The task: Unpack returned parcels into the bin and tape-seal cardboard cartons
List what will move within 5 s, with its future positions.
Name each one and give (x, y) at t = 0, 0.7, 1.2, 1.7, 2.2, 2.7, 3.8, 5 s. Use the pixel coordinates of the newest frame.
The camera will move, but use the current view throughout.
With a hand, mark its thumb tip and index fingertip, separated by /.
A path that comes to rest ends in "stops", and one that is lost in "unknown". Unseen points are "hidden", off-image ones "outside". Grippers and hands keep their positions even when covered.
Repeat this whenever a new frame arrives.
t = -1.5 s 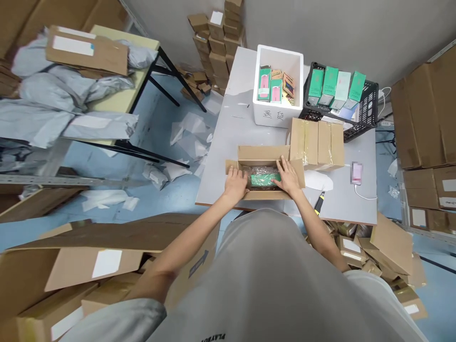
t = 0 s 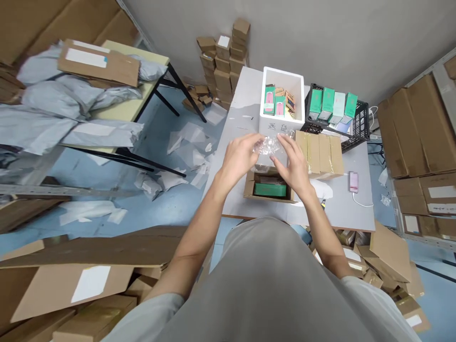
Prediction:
green and pink product box: (270, 190) (270, 190) (271, 189) (267, 189) (266, 187) (277, 177) (286, 183) (296, 179)
clear plastic air cushion: (266, 147) (266, 154) (260, 157) stops
left hand: (252, 150)/(265, 142) (268, 159)/(273, 147) (253, 195)/(257, 182) (257, 194)/(259, 171) (259, 198)/(265, 176) (269, 192)/(268, 172) (285, 198)/(282, 173) (303, 166)/(292, 152)
right hand: (272, 156)/(274, 132) (280, 170)/(277, 166) (284, 194)/(282, 183) (280, 195)/(274, 185) (278, 193)/(273, 177) (287, 185)/(294, 170) (296, 185)/(297, 163) (305, 195)/(302, 180)

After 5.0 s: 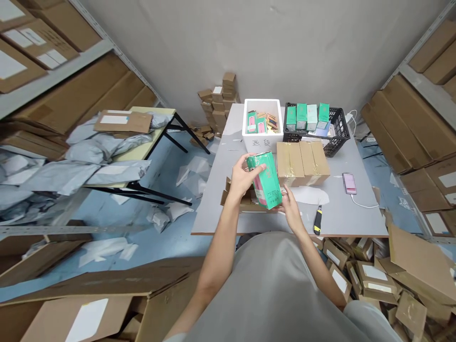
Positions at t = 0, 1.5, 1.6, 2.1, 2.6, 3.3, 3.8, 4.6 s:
green and pink product box: (265, 180) (279, 178) (277, 179) (277, 178) (280, 182) (279, 186) (281, 186) (283, 190)
left hand: (266, 166)/(258, 156) (270, 199)/(276, 192) (272, 202)/(276, 190) (277, 204)/(267, 182) (277, 205)/(267, 189) (280, 211)/(267, 198) (274, 209)/(267, 204) (276, 212)/(273, 202)
right hand: (278, 195)/(280, 183) (284, 201)/(280, 189) (282, 202)/(277, 193) (278, 200)/(282, 182) (277, 197)/(290, 177) (276, 198)/(291, 179) (284, 198)/(288, 179) (282, 200)/(288, 181)

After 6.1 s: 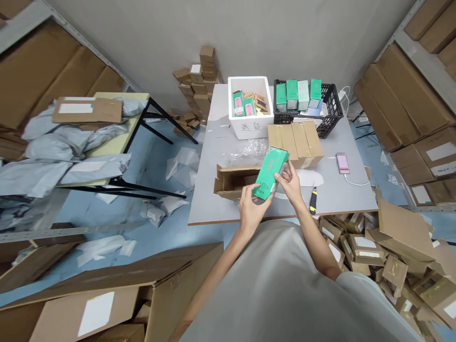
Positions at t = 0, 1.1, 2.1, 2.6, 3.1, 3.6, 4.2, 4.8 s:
green and pink product box: (271, 173) (265, 191) (282, 183) (260, 148) (260, 101) stops
clear plastic air cushion: (239, 157) (239, 157) (239, 157) (239, 157) (239, 157) (239, 157) (235, 158) (237, 180)
left hand: (271, 195)/(260, 185) (245, 173)/(250, 172) (277, 180)/(273, 172) (251, 144)/(252, 145) (237, 94)/(241, 91) (206, 163)/(211, 166) (232, 160)/(230, 157) (233, 178)/(236, 172)
right hand: (274, 174)/(284, 157) (259, 215)/(264, 197) (294, 166)/(288, 174) (260, 144)/(263, 144) (262, 102)/(263, 108) (266, 157)/(268, 161) (238, 155)/(239, 158) (246, 177)/(237, 165)

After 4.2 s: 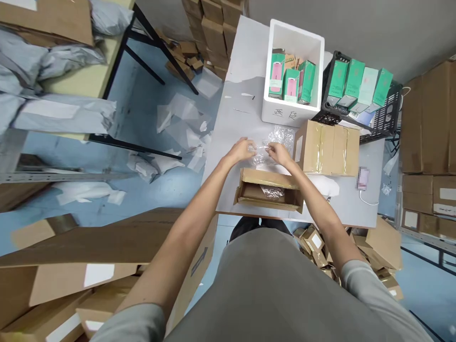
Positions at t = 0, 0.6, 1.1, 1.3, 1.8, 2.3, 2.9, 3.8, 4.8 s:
open cardboard carton: (269, 190) (269, 190) (270, 195) (270, 193) (274, 190) (276, 192) (277, 205) (271, 197) (269, 190)
clear plastic air cushion: (261, 152) (275, 197) (272, 199) (271, 198) (270, 196) (270, 196) (270, 196) (270, 196) (267, 195)
clear crinkled plastic air cushion: (281, 137) (281, 137) (281, 137) (281, 137) (281, 139) (275, 142) (296, 195) (271, 194) (273, 192)
left hand: (259, 155)/(256, 150) (276, 202)/(276, 189) (264, 214)/(266, 213) (268, 218)/(269, 214) (267, 175)/(272, 170) (263, 177)/(266, 167) (302, 201)/(297, 189) (263, 220)/(266, 222) (238, 195)/(243, 193)
right hand: (267, 150)/(266, 153) (287, 199)/(281, 185) (281, 199)/(276, 201) unknown

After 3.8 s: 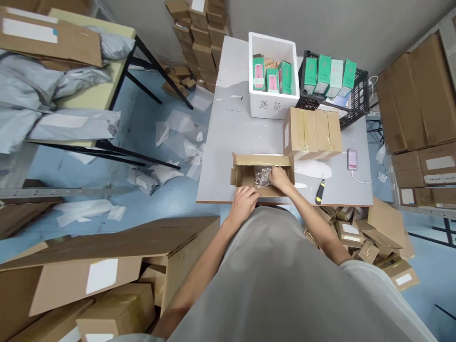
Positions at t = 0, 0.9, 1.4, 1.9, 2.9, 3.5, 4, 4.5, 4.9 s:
open cardboard carton: (263, 175) (262, 173) (303, 202) (371, 253) (413, 271) stops
clear plastic air cushion: (260, 179) (259, 175) (313, 214) hidden hidden hidden hidden hidden hidden
clear crinkled plastic air cushion: (264, 177) (266, 175) (308, 209) hidden hidden hidden hidden hidden hidden
taped cardboard carton with white label: (301, 133) (301, 133) (301, 133) (301, 133) (301, 133) (299, 133) (289, 151) (279, 164) (276, 174)
left hand: (257, 195)/(261, 198) (232, 177)/(237, 178) (295, 212)/(289, 200) (381, 239)/(372, 235) (334, 210)/(325, 206) (290, 153)/(287, 147) (272, 157)/(267, 147) (265, 184)/(264, 182) (253, 188)/(254, 178)
right hand: (270, 173)/(268, 175) (291, 177)/(284, 177) (356, 228)/(340, 216) (425, 311)/(409, 288) (342, 214)/(335, 212) (313, 152)/(312, 150) (291, 178)/(289, 174) (306, 149)/(302, 148) (302, 186)/(299, 179)

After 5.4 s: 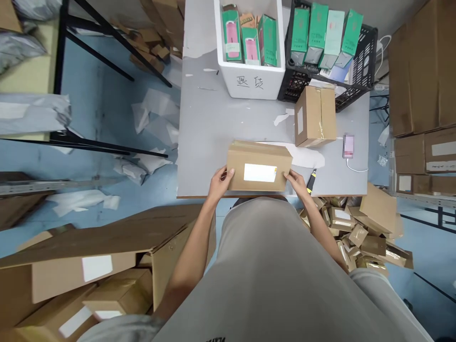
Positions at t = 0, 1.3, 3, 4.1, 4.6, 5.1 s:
taped cardboard carton with white label: (259, 167) (252, 168) (250, 171) (251, 168) (256, 173) (257, 172)
left hand: (233, 170)/(234, 167) (221, 172)/(222, 169) (221, 174)/(227, 178) (213, 177)/(224, 176) (230, 178)/(229, 173) (227, 170)/(232, 177)
right hand: (283, 173)/(280, 168) (282, 173)/(283, 168) (277, 177)/(274, 183) (276, 183)/(275, 177) (281, 178)/(281, 174) (277, 180)/(278, 171)

